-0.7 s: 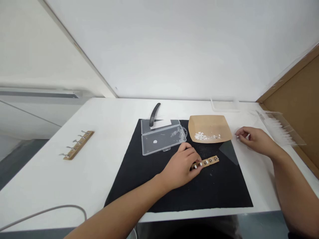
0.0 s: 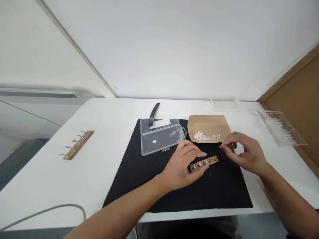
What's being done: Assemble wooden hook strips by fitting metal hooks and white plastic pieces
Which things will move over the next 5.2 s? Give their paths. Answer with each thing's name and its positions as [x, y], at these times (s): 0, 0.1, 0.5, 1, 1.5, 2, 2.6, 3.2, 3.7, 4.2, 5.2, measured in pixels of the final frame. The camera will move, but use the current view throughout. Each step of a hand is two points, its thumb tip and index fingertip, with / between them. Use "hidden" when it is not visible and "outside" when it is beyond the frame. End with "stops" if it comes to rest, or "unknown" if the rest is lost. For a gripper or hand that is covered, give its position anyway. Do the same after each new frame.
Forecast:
small white plastic piece: [221, 147] [215, 152] [208, 160] [207, 160] stops
left hand: [207, 166]/[208, 156] [207, 166]/[209, 156] [207, 165]/[210, 161] [205, 162]/[207, 164] [205, 161]/[205, 163] [208, 162]/[209, 162] [210, 169]/[209, 157] [207, 165]/[206, 161] stops
right hand: [225, 147]/[224, 146] [220, 153]/[219, 152] [213, 160]/[212, 160] [211, 161]/[210, 161] [211, 163]/[208, 160] [211, 162]/[211, 163] [217, 159]/[218, 160] [216, 160]/[216, 160] stops

